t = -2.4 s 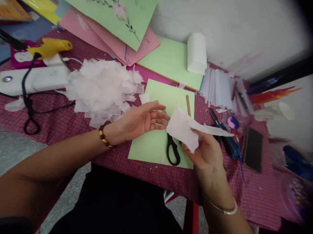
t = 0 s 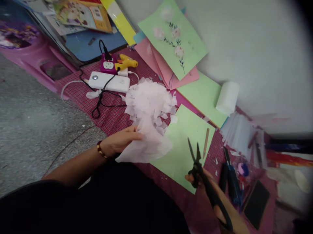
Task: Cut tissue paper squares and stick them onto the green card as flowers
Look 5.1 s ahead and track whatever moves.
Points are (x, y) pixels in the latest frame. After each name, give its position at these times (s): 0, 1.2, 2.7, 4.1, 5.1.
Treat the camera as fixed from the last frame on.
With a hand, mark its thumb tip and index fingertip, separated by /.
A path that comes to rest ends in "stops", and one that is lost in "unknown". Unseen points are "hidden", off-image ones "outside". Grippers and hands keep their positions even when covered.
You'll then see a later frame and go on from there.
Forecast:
black-handled scissors: (202, 178) (195, 197) (190, 190) (187, 186) (203, 183)
white tissue paper sheet: (147, 144) (173, 157) (170, 161) (171, 160) (176, 151)
left hand: (145, 139)/(150, 137) (177, 153)/(175, 154) (180, 153)/(177, 150) (181, 161)/(179, 158) (170, 159)/(171, 155)
right hand: (214, 216)/(195, 172) (205, 214)/(189, 183) (193, 204)/(186, 179) (191, 197)/(182, 172) (212, 201)/(198, 174)

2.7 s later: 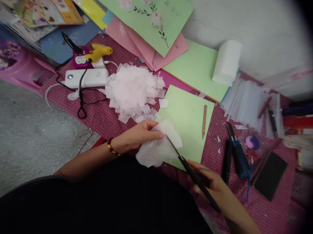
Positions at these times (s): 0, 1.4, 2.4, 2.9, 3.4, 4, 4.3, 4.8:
black-handled scissors: (191, 172) (188, 167) (205, 162) (193, 168) (191, 165) (189, 166) (187, 164) (190, 165)
white tissue paper sheet: (157, 147) (160, 146) (163, 137) (165, 126) (165, 126) (165, 135) (167, 135) (172, 132)
left hand: (166, 138)/(166, 135) (170, 145)/(170, 143) (156, 146)/(159, 142) (154, 133)/(162, 121) (157, 134)/(161, 123) (160, 145)/(163, 139) (160, 139)/(167, 135) (165, 130)/(158, 125)
right hand: (189, 185)/(182, 163) (184, 179)/(176, 156) (208, 181)/(194, 156) (190, 185)/(181, 157) (189, 177)/(180, 159) (189, 179)/(178, 156) (186, 179)/(177, 156) (187, 178)/(183, 154)

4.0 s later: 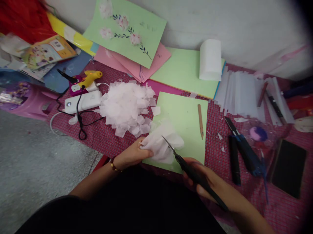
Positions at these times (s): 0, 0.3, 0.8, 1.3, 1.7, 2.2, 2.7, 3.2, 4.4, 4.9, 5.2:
black-handled scissors: (190, 172) (187, 170) (192, 170) (191, 169) (189, 168) (187, 169) (188, 167) (198, 169) (191, 168) (189, 168) (186, 167)
white tissue paper sheet: (160, 143) (161, 144) (166, 139) (166, 140) (167, 141) (166, 144) (166, 145) (157, 135) stops
left hand: (156, 154)/(160, 147) (153, 149)/(162, 143) (159, 139)/(152, 134) (163, 141)/(162, 139) (161, 140)/(162, 139) (164, 146)/(164, 148) (167, 153)/(165, 154) (152, 137)/(155, 131) (156, 138)/(155, 134) (162, 145)/(162, 136) (165, 148)/(165, 141)
right hand: (190, 187)/(178, 162) (187, 187)/(177, 162) (190, 186)/(183, 160) (189, 184)/(182, 161) (188, 183)/(181, 163) (187, 186)/(179, 160) (184, 179)/(178, 160) (201, 191)/(188, 159) (189, 183)/(181, 159) (189, 186)/(180, 160) (184, 181)/(177, 159)

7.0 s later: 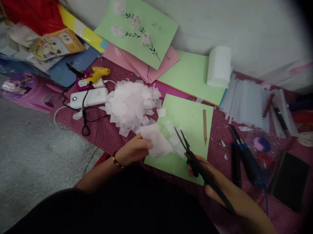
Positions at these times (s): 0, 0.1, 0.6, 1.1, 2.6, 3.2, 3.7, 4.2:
black-handled scissors: (197, 167) (198, 171) (193, 178) (190, 175) (186, 172) (185, 173) (190, 165) hidden
white tissue paper sheet: (153, 139) (151, 138) (154, 134) (155, 136) (161, 142) (161, 150) (159, 148) (116, 110)
right hand: (199, 190)/(186, 158) (203, 196)/(188, 162) (194, 202)/(182, 166) (189, 193)/(179, 163) (185, 183)/(179, 166) (182, 185)/(175, 161) (187, 181)/(181, 158) unknown

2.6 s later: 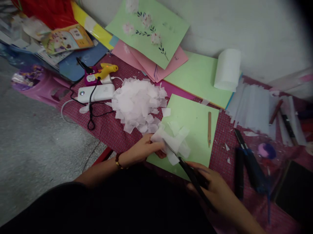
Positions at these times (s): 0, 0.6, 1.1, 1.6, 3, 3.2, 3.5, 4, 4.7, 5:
black-handled scissors: (188, 172) (187, 173) (193, 166) hidden (140, 154) (142, 148) (141, 145) (134, 141) (137, 142) (146, 140)
white tissue paper sheet: (165, 140) (165, 148) (163, 147) (124, 106) (121, 110) (123, 112) (120, 111) (115, 105) (116, 106) (116, 110)
left hand: (166, 147)/(166, 151) (166, 149)/(167, 159) (162, 142)/(163, 150) (132, 108)/(130, 107) (122, 112)/(121, 110) (127, 115)/(125, 112) (123, 114)/(122, 111) (116, 106)/(115, 108) (115, 110)/(114, 101) (113, 107)/(112, 110)
right hand: (187, 183)/(181, 166) (184, 185)/(178, 161) (190, 181)/(184, 158) unknown

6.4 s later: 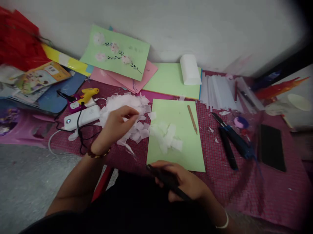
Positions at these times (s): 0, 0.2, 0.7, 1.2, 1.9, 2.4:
black-handled scissors: (160, 175) (175, 178) (181, 175) (182, 159) (146, 148) (140, 153)
small white tissue strip: (159, 135) (159, 135) (167, 137) (154, 114) (132, 125) (122, 123)
left hand: (137, 117)/(140, 116) (165, 130)/(162, 135) (172, 132)/(174, 134) (155, 118)/(151, 112) (121, 132)/(124, 130) (111, 126)/(111, 127)
right hand: (164, 202)/(148, 170) (179, 203)/(164, 173) (183, 194)/(171, 167) (191, 177)/(172, 155) (145, 158)/(144, 149) (142, 164)/(137, 160)

